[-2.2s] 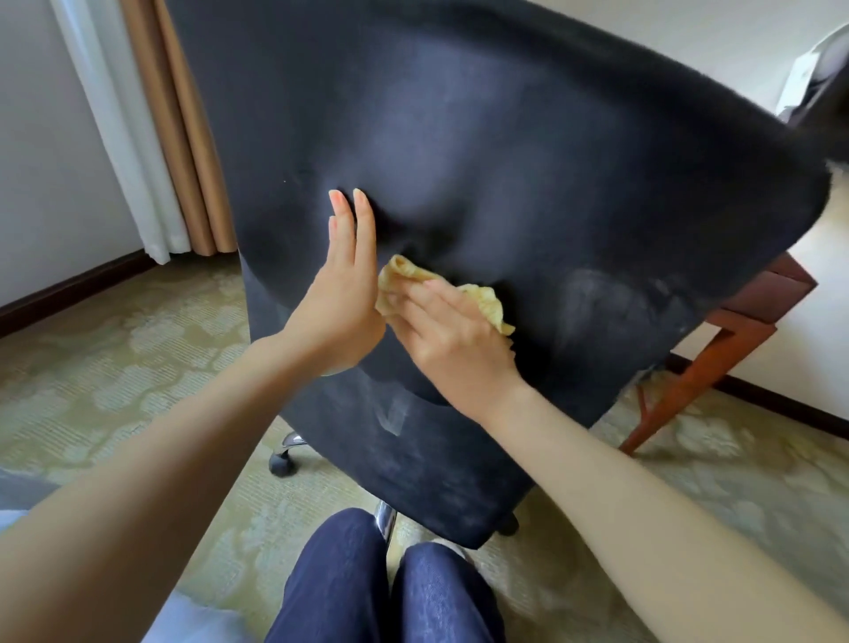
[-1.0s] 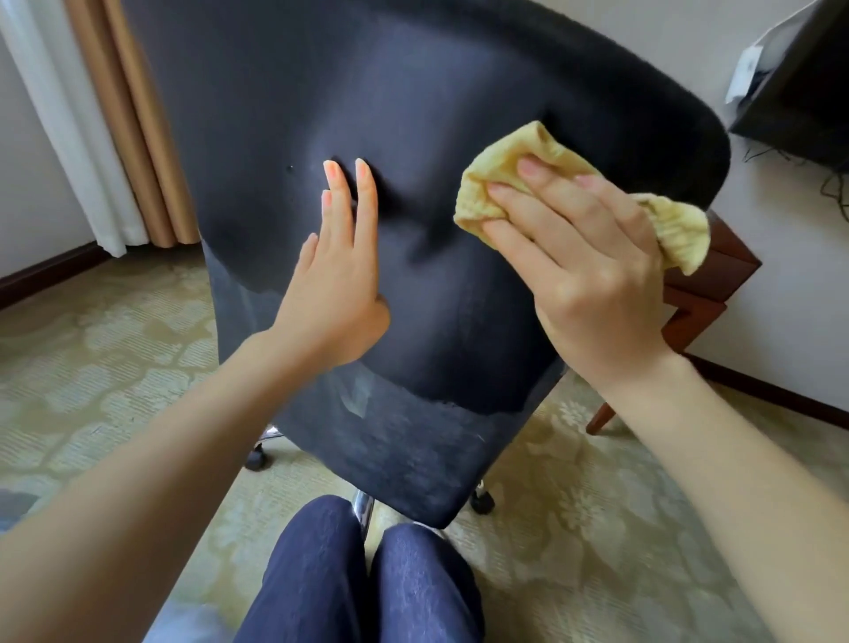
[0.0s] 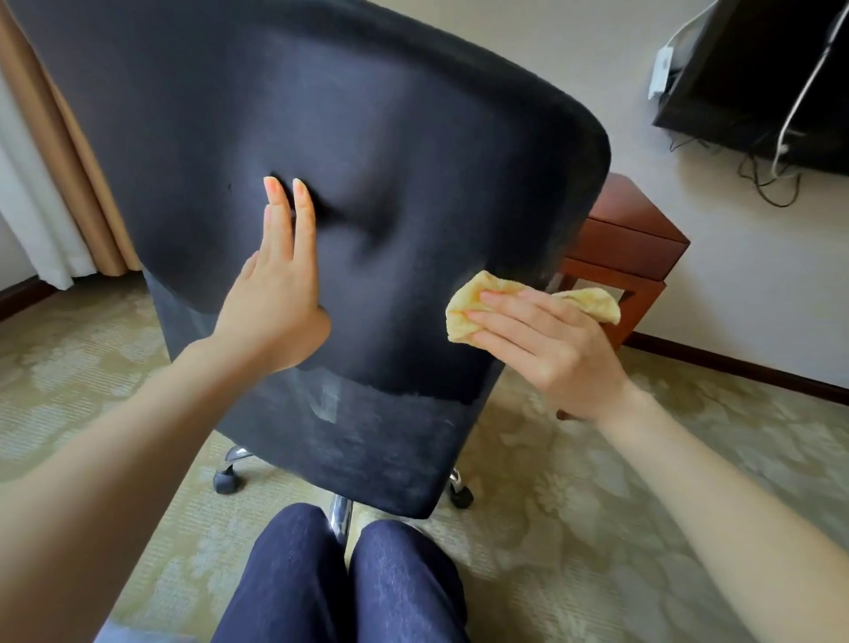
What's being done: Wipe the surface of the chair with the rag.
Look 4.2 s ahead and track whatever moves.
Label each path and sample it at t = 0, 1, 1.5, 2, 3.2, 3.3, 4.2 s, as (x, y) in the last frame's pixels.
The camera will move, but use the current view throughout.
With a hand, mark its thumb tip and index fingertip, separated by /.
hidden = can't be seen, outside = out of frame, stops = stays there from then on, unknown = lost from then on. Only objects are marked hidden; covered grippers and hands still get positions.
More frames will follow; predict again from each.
yellow cleaning rag: (520, 304) (496, 406) (548, 273) (427, 275) (478, 276) (459, 253) (379, 424)
left hand: (291, 303)/(290, 182) (311, 308)/(301, 186) (328, 305)/(311, 184) (321, 385)/(325, 280) (335, 383)/(335, 294) (324, 379)/(334, 293) (303, 412)/(309, 331)
right hand: (490, 325)/(469, 317) (481, 413)/(460, 405) (515, 290)/(494, 281) (398, 291)/(377, 279) (449, 295)/(432, 294) (427, 272)/(406, 267) (366, 452)/(344, 438)

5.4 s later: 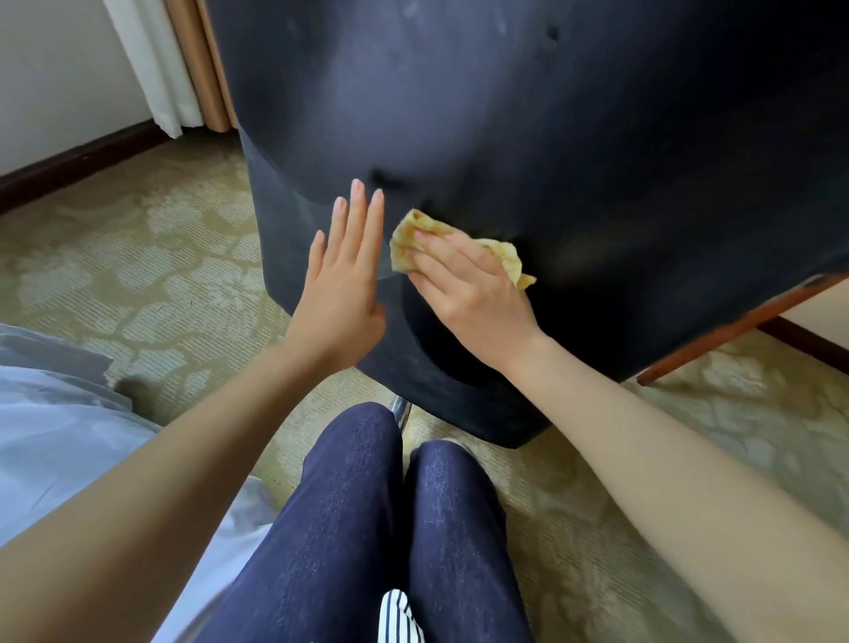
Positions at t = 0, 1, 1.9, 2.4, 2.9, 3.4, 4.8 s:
yellow cleaning rag: (455, 248) (595, 214) (433, 294) (503, 237) (306, 69) (332, 227) (296, 228)
left hand: (356, 300)/(369, 188) (411, 318)/(463, 229) (305, 278)/(300, 171) (332, 290)/(325, 187) (282, 260)/(250, 178) (260, 278)/(249, 194) (261, 335)/(273, 259)
right hand: (428, 271)/(410, 258) (559, 233)/(531, 225) (427, 315)/(398, 299) (491, 262)/(467, 252) (292, 116)/(249, 83) (320, 259)/(304, 243) (272, 276)/(248, 247)

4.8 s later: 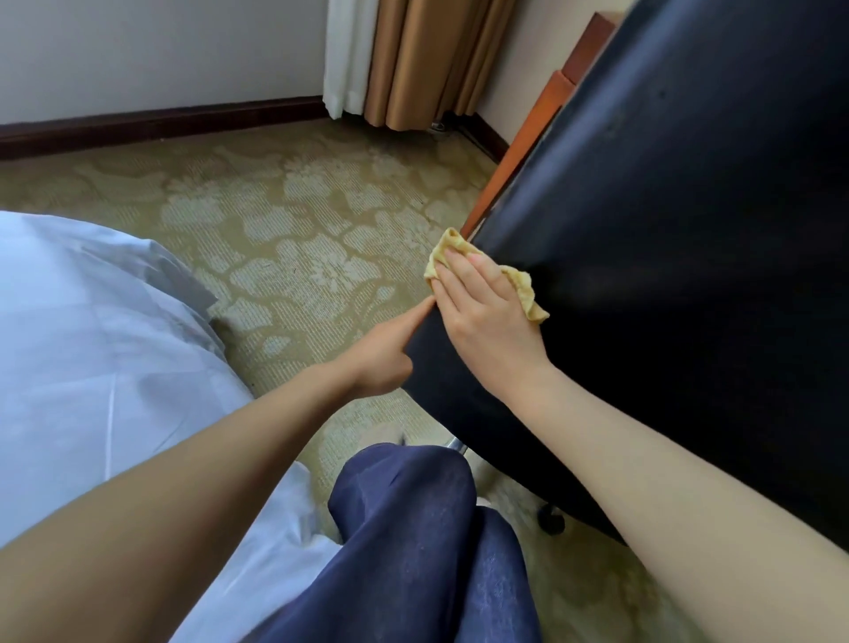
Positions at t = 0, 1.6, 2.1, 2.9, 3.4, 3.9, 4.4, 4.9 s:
yellow cleaning rag: (482, 274) (482, 236) (452, 358) (659, 357) (538, 323) (587, 473) (695, 421) (555, 331)
left hand: (396, 357)/(432, 287) (385, 377)/(404, 303) (379, 377)/(393, 309) (467, 385)/(481, 293) (440, 352)/(458, 262) (500, 395)/(512, 297) (525, 414)/(555, 314) (479, 339)/(517, 272)
right hand: (441, 311)/(426, 274) (451, 265)/(421, 222) (442, 395)/(421, 368) (634, 384)/(597, 349) (512, 347)/(491, 322) (588, 498)/(557, 461) (668, 442)/(635, 409) (521, 349)/(510, 326)

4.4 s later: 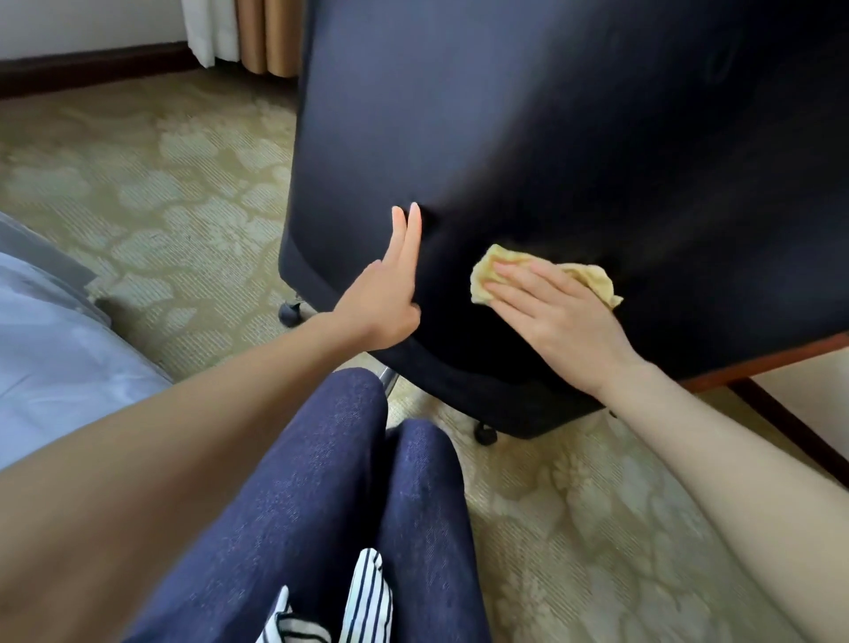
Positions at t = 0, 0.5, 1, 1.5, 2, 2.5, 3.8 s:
yellow cleaning rag: (541, 277) (423, 225) (436, 353) (547, 367) (490, 292) (481, 395) (496, 317)
left hand: (406, 306)/(414, 202) (352, 243)/(375, 168) (352, 268)/(389, 193) (393, 335)/(462, 278) (383, 308)/(448, 278) (366, 307)/(437, 277) (400, 296)/(480, 258)
right hand: (521, 300)/(495, 279) (395, 247)/(383, 228) (412, 372)/(401, 367) (545, 398)/(515, 375) (466, 309)/(450, 295) (471, 424)/(452, 403) (471, 338)/(455, 318)

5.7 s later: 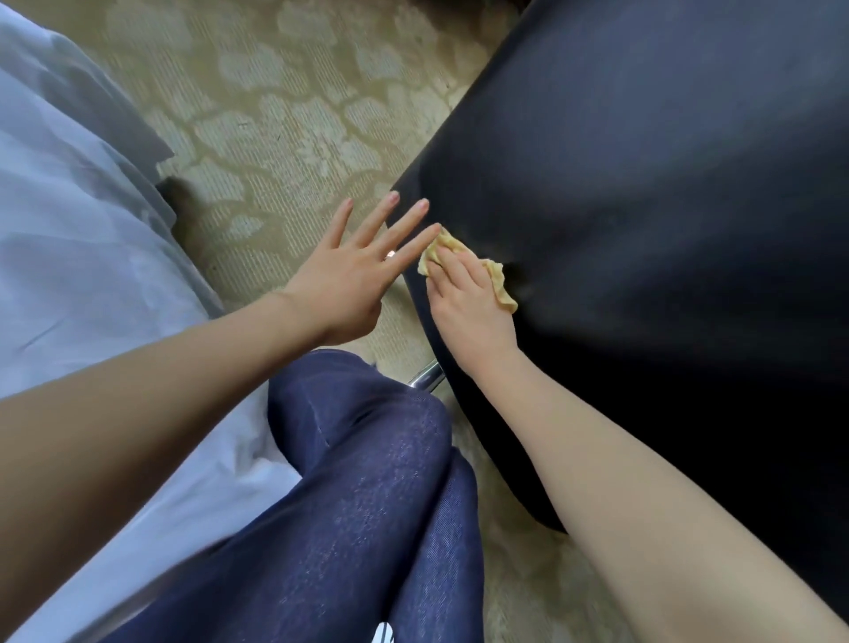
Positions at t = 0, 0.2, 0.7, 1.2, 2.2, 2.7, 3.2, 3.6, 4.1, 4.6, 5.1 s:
yellow cleaning rag: (466, 269) (470, 314) (579, 394) (533, 183) (473, 292) (520, 221) (415, 188) (428, 282) (525, 418) (516, 280) (411, 189)
left hand: (369, 278)/(437, 216) (385, 280)/(461, 228) (405, 307)/(492, 260) (336, 274)/(385, 200) (406, 236)/(433, 159) (392, 178)/(493, 125) (330, 191)/(394, 133) (354, 207)/(431, 138) (421, 248)/(546, 190) (374, 220)/(473, 164) (324, 239)/(343, 184)
right hand: (438, 289)/(432, 258) (453, 353)/(447, 334) (564, 427)/(542, 395) (497, 210)/(486, 167) (452, 320)/(440, 293) (490, 256)/(479, 229) (393, 221)/(392, 200) (410, 311)/(405, 298) (512, 457)/(500, 435) (479, 303)/(469, 271) (384, 218)/(386, 201)

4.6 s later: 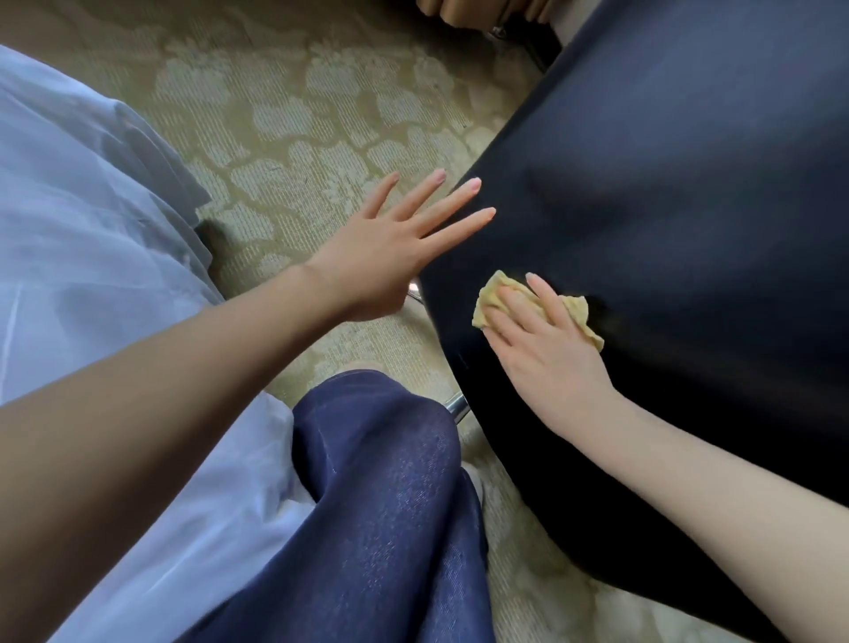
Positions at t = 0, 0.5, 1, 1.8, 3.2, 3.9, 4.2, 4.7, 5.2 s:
yellow cleaning rag: (535, 308) (426, 224) (454, 316) (595, 540) outside outside hidden hidden outside
left hand: (393, 256)/(487, 199) (345, 275)/(362, 222) (398, 288)/(455, 225) (471, 342)/(563, 272) (683, 383)/outside (752, 398)/outside (781, 410)/outside unknown
right hand: (499, 332)/(487, 300) (401, 252)/(403, 236) (435, 345)/(419, 315) (594, 580)/(566, 544) outside outside unknown

